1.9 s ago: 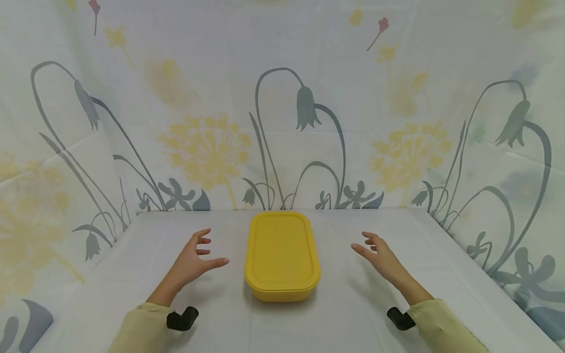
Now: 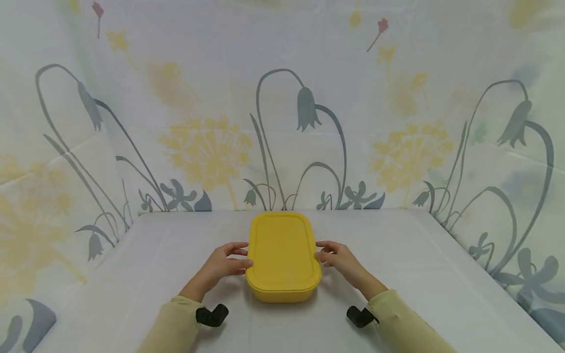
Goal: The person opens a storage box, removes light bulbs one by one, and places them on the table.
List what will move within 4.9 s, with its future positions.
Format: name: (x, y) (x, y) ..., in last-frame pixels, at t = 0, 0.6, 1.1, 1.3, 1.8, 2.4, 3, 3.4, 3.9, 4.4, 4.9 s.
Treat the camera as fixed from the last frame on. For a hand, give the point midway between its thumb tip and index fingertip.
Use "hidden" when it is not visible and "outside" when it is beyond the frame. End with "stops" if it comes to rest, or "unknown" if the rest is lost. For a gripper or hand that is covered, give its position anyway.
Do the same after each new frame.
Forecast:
yellow plastic box lid: (282, 251) (282, 251) (282, 245) (280, 242) (271, 234) (252, 230) (227, 230) (213, 232) (192, 238) (184, 256) (184, 268)
left hand: (254, 252) (255, 251) (254, 245) (252, 242) (241, 236) (222, 232) (198, 232) (183, 235) (164, 242) (156, 255) (157, 268)
right hand: (317, 248) (316, 248) (316, 242) (316, 239) (307, 232) (289, 228) (265, 231) (250, 234) (228, 243) (217, 262) (217, 274)

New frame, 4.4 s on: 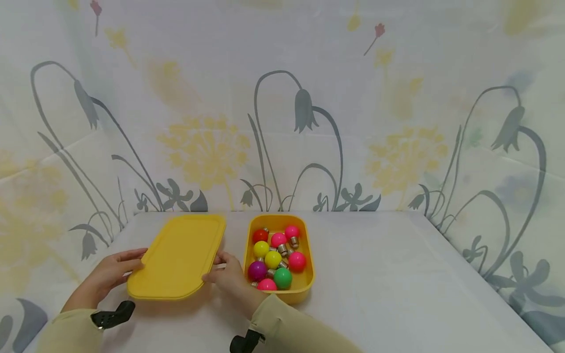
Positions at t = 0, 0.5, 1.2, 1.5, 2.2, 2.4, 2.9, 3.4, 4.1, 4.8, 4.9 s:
yellow plastic box lid: (179, 256) (179, 269) stops
yellow light bulb: (261, 249) (261, 249) (261, 249) (261, 249) (261, 249) (261, 249) (261, 249) (261, 249) (259, 253) (263, 234) (263, 232)
left hand: (151, 255) (152, 268) (154, 275) (166, 260) (229, 246) (241, 249) (252, 258) stops
right hand: (212, 263) (212, 275) (209, 273) (209, 257) (241, 221) (249, 217) (261, 218) (264, 236) (261, 252) (265, 232) (266, 230)

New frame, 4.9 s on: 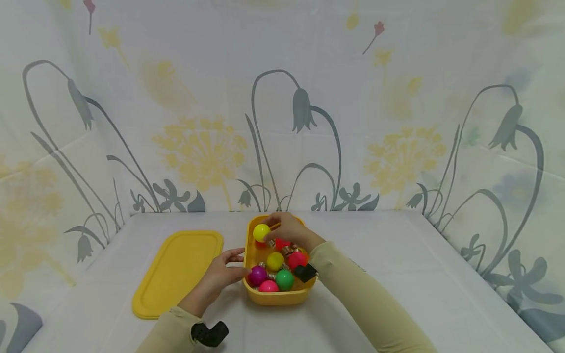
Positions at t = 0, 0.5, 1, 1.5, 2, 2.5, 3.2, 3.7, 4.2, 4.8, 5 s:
yellow light bulb: (261, 232) (273, 223) (289, 220) (308, 221) (320, 227) (324, 233) (323, 239) (334, 237) stops
right hand: (265, 231) (275, 222) (291, 218) (309, 218) (321, 225) (325, 232) (325, 235) (327, 224) (319, 216) (304, 213) (298, 212)

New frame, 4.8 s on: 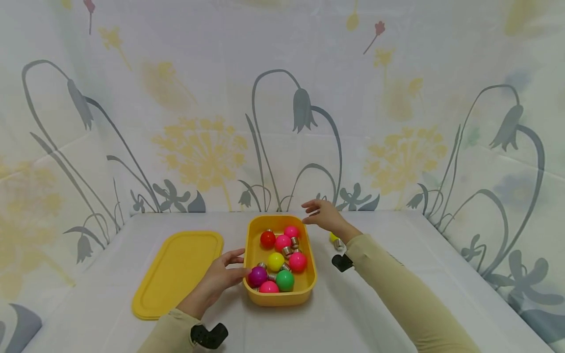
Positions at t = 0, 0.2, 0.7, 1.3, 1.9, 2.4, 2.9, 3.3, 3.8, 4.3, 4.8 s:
red light bulb: (267, 238) (267, 238) (267, 238) (267, 238) (259, 243) (261, 250) (258, 238) (265, 232) (281, 228) (299, 234) (322, 239)
right hand: (304, 213) (299, 212) (282, 214) (272, 225) (266, 239) (263, 249) (262, 238) (268, 232) (284, 229) (302, 234) (324, 237)

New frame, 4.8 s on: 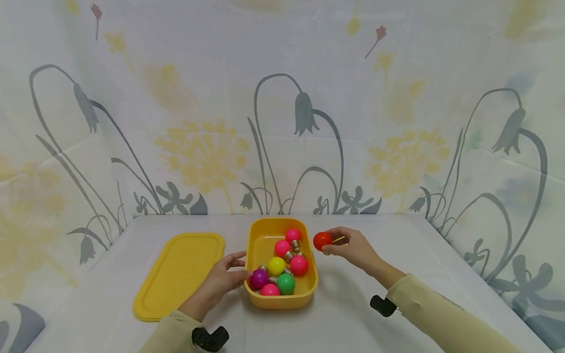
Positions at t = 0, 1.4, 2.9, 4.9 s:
red light bulb: (323, 241) (359, 238) (354, 245) (354, 245)
right hand: (325, 240) (362, 238) (344, 223) (282, 228)

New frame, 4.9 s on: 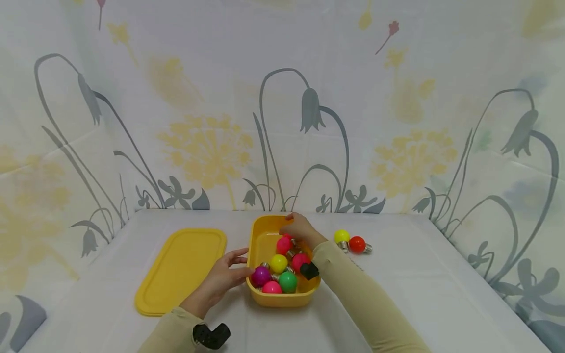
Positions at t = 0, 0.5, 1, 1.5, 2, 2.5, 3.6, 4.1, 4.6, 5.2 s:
pink light bulb: hidden (272, 240) (270, 236) (273, 231) (283, 236) (298, 251) (348, 258) (357, 255) stops
right hand: (285, 225) (275, 239) (271, 234) (274, 227) (285, 234) (300, 248) (350, 256) (359, 253) (360, 251) (361, 247)

